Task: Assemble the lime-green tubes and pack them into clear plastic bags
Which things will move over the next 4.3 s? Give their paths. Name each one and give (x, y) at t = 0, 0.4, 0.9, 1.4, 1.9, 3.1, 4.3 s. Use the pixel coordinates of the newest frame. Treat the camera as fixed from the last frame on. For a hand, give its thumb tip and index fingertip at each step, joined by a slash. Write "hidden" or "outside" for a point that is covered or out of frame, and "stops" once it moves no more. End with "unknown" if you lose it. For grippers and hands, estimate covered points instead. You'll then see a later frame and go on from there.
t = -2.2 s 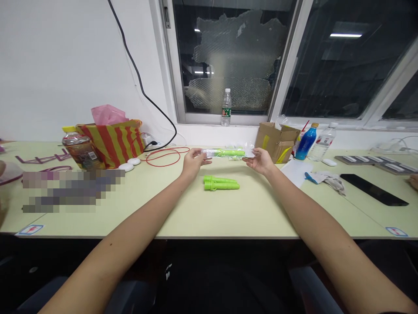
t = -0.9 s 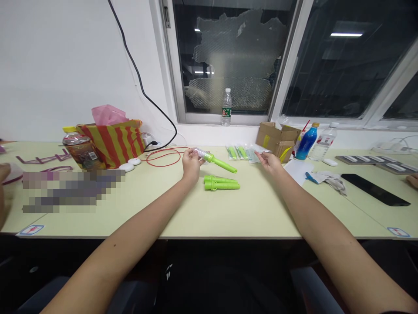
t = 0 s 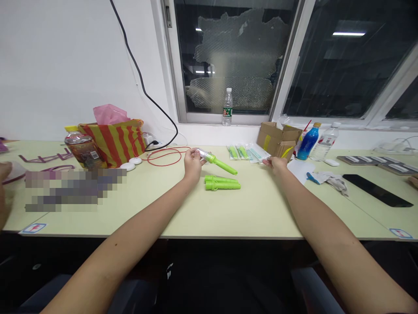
lime-green tube: (221, 164) (222, 164) (224, 163) (233, 166) (234, 176) (237, 178) (239, 176)
clear plastic cap: (202, 154) (203, 154) (205, 154) (218, 157) hidden hidden hidden
left hand: (198, 150)/(197, 150) (199, 149)/(198, 150) (201, 150)/(199, 152) (219, 163)/(220, 153) (214, 170)/(216, 169) (214, 162)/(218, 165) (215, 161)/(219, 165)
right hand: (268, 160)/(270, 156) (267, 160)/(272, 157) (235, 158)/(234, 155) (227, 170)/(230, 170) (221, 182)/(232, 180) (224, 181)/(234, 178) (226, 174)/(232, 178)

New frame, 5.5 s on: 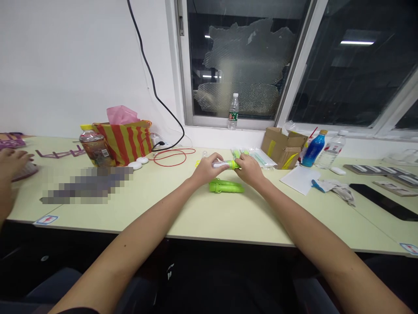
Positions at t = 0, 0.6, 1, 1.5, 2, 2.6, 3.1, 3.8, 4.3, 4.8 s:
clear plastic cap: (221, 165) (218, 159) (210, 155) (207, 154) (204, 153) (198, 158) (200, 163) (204, 161) stops
left hand: (229, 166)/(223, 163) (223, 159)/(218, 163) (213, 150)/(208, 152) (219, 157)/(209, 153) (219, 157)/(208, 153) (206, 163)/(201, 160) (207, 170)/(201, 166) (210, 166)/(205, 164) (211, 165)/(206, 163) (198, 159)/(195, 158)

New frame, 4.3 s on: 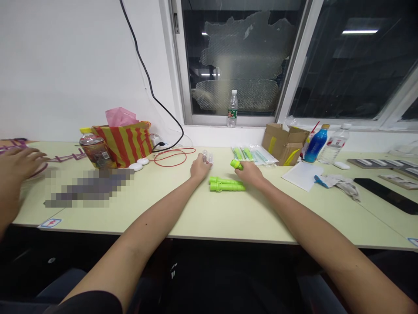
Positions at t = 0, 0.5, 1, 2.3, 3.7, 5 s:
left hand: (211, 164)/(206, 162) (198, 159)/(195, 157) (205, 165)/(204, 159) (205, 165)/(203, 161) (207, 161)/(208, 158) (229, 170)/(229, 169)

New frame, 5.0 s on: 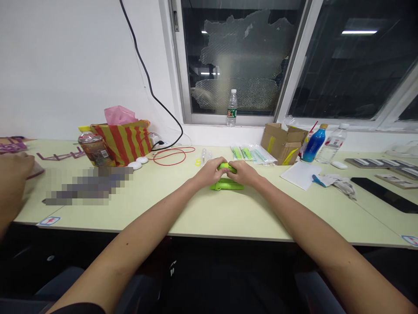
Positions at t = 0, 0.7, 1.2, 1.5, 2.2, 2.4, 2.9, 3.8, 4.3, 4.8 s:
lime-green tube: (230, 168) (232, 168) (229, 164) (225, 161) (234, 160) (236, 161) (236, 162) (237, 163) (236, 164) (233, 169)
small yellow plastic piece: hidden hidden hidden hidden (205, 149) (204, 150) (206, 150) (196, 164) stops
left hand: (228, 169)/(228, 168) (225, 166)/(228, 164) (218, 160)/(222, 159) (213, 159)/(219, 156) (198, 148)/(199, 150) (200, 148)/(201, 150) (204, 149)/(204, 151) (195, 169)/(197, 169) stops
right hand: (229, 173)/(234, 173) (229, 171)/(233, 172) (226, 167)/(230, 169) (224, 167)/(228, 167) (233, 164)/(235, 166) (235, 166)/(238, 167) (236, 166)/(238, 168) (236, 167)/(239, 169) (235, 169)/(238, 171) (233, 171)/(234, 172)

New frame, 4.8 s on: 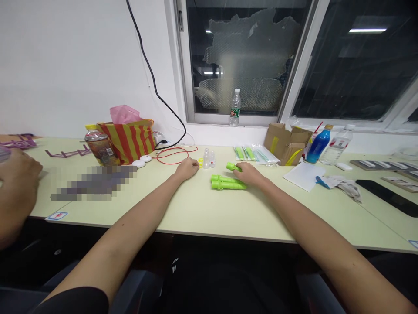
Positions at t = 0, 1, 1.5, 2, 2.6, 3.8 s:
lime-green tube: (235, 168) (226, 175) (227, 175) (229, 175) (228, 176) (232, 177)
left hand: (197, 167)/(199, 168) (196, 163)/(197, 165) (219, 164)/(221, 169) (220, 165)/(221, 170) (221, 165)/(224, 171) (222, 164)/(225, 171)
right hand: (235, 170)/(236, 172) (229, 174)/(228, 179) (234, 166)/(231, 171) (236, 165)/(232, 169) (233, 168)/(230, 173) (243, 164)/(241, 169)

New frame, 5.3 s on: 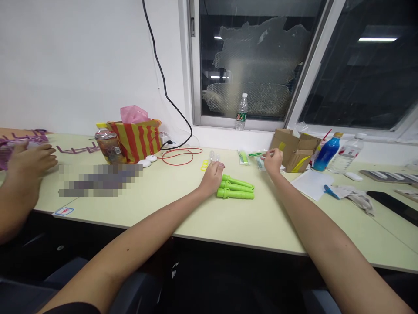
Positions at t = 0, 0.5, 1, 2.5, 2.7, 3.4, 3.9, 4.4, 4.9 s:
lime-green tube: (257, 154) (265, 148) (268, 146) (267, 159) (267, 160) (267, 161) (266, 161) (260, 159) (249, 154)
clear plastic bag: (259, 155) (267, 145) (266, 149) (265, 160) (265, 161) (264, 162) (264, 162) (262, 159) (270, 160)
left hand: (221, 165)/(226, 169) (223, 164)/(226, 170) (249, 158)/(240, 155) (235, 166)/(234, 166) (229, 163)/(229, 164) (232, 164)/(235, 161) (238, 167)/(238, 162) (233, 159)/(233, 155) (223, 148)/(222, 146)
right hand: (269, 152)/(268, 152) (282, 135)/(285, 137) (291, 129)/(296, 131) (259, 156)/(254, 157) (262, 156)/(256, 157) (265, 156)/(262, 158) (265, 157)/(261, 158) (277, 155)/(274, 156) (286, 158)/(284, 158)

